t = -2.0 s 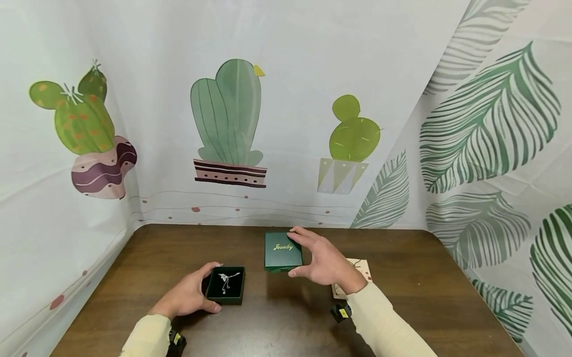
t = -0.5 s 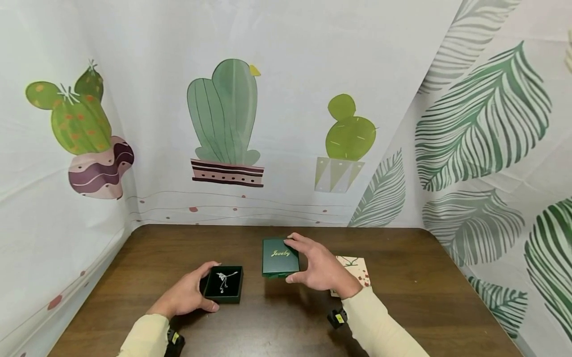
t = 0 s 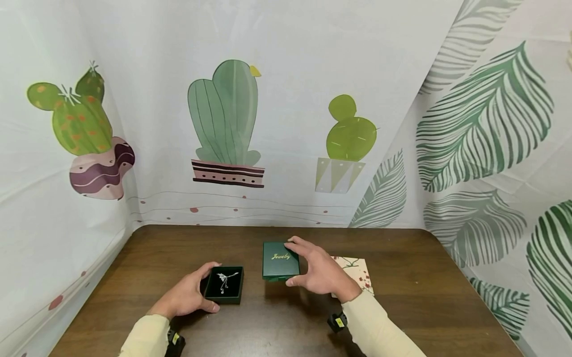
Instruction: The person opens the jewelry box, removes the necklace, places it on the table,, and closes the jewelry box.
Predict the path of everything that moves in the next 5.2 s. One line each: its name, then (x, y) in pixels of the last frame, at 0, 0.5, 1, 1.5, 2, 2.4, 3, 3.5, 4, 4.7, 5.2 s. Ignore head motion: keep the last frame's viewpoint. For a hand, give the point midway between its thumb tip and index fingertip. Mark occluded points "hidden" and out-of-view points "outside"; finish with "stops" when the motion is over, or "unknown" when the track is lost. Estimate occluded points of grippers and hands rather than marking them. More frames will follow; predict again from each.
green jewelry box lid: (281, 260) (279, 262) (279, 265) (279, 268) (278, 270) (279, 271) (279, 274) (278, 277) stops

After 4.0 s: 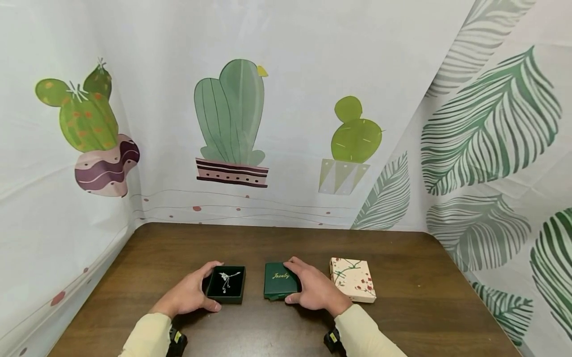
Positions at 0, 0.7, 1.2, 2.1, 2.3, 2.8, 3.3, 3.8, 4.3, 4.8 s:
right hand: (286, 282) (286, 284) (287, 285) (287, 281) (287, 279) (284, 276) (283, 274) (273, 274) (261, 274) (250, 275)

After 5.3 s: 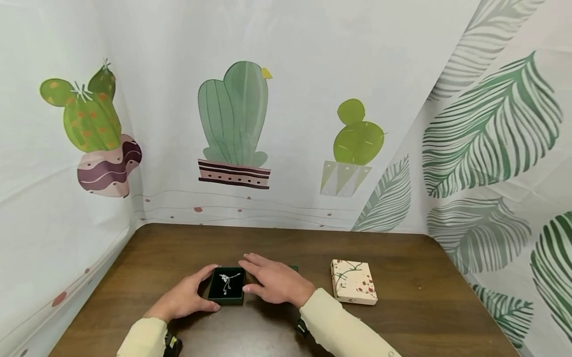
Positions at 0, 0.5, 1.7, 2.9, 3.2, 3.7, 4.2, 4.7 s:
right hand: (243, 276) (233, 283) (228, 291) (229, 286) (230, 282) (232, 275) (234, 272) (234, 268)

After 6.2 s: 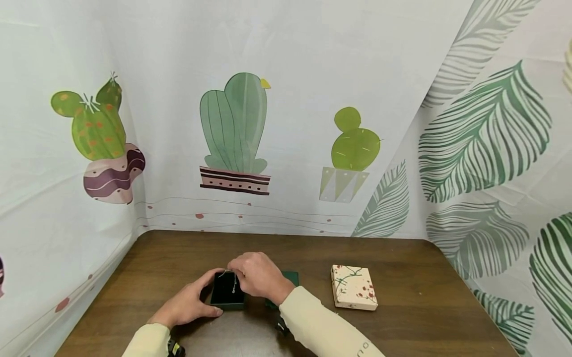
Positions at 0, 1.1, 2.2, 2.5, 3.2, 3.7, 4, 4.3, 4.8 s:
silver pendant necklace: (235, 283) (230, 291) (231, 291) (230, 286) (230, 277) (231, 275) (232, 276) (228, 269) (230, 266)
black velvet insert pad: (228, 291) (228, 290) (229, 289) (229, 285) (228, 275) (228, 274) (226, 276) (228, 276) (230, 280)
left hand: (226, 292) (226, 292) (225, 293) (221, 291) (218, 271) (220, 270) (224, 272) (226, 273) (228, 276)

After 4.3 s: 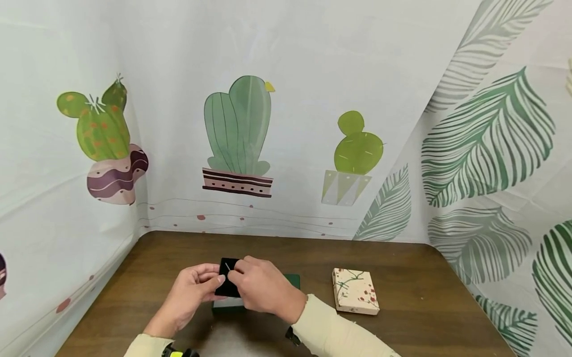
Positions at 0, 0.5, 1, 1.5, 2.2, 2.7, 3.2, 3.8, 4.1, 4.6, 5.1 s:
silver pendant necklace: (230, 271) (232, 268) (245, 271) (247, 263) (250, 260) (250, 259) (253, 258) (256, 259) stops
black velvet insert pad: (230, 279) (233, 282) (239, 285) (241, 292) (242, 300) (242, 303) (242, 307) (242, 310) (240, 312) (238, 314) (234, 313)
left hand: (227, 275) (230, 278) (234, 282) (233, 289) (234, 297) (233, 301) (233, 304) (233, 309) (232, 311) (230, 313) (226, 311)
right hand: (237, 283) (240, 275) (245, 260) (246, 256) (253, 248) (253, 245) (255, 241) (258, 240) (258, 238) (261, 237) (267, 234)

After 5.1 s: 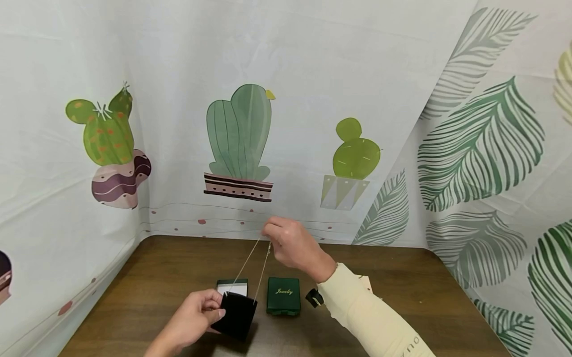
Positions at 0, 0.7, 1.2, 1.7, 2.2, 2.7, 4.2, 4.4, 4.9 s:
silver pendant necklace: (259, 260) (264, 257) (287, 250) (270, 260) (280, 259) (269, 258) (263, 264) stops
black velvet insert pad: (234, 315) (227, 309) (221, 314) (220, 315) (220, 317) stops
left hand: (226, 313) (216, 310) (210, 315) stops
right hand: (268, 237) (276, 230) (282, 227) (281, 228) (275, 234) (268, 240) (261, 246) stops

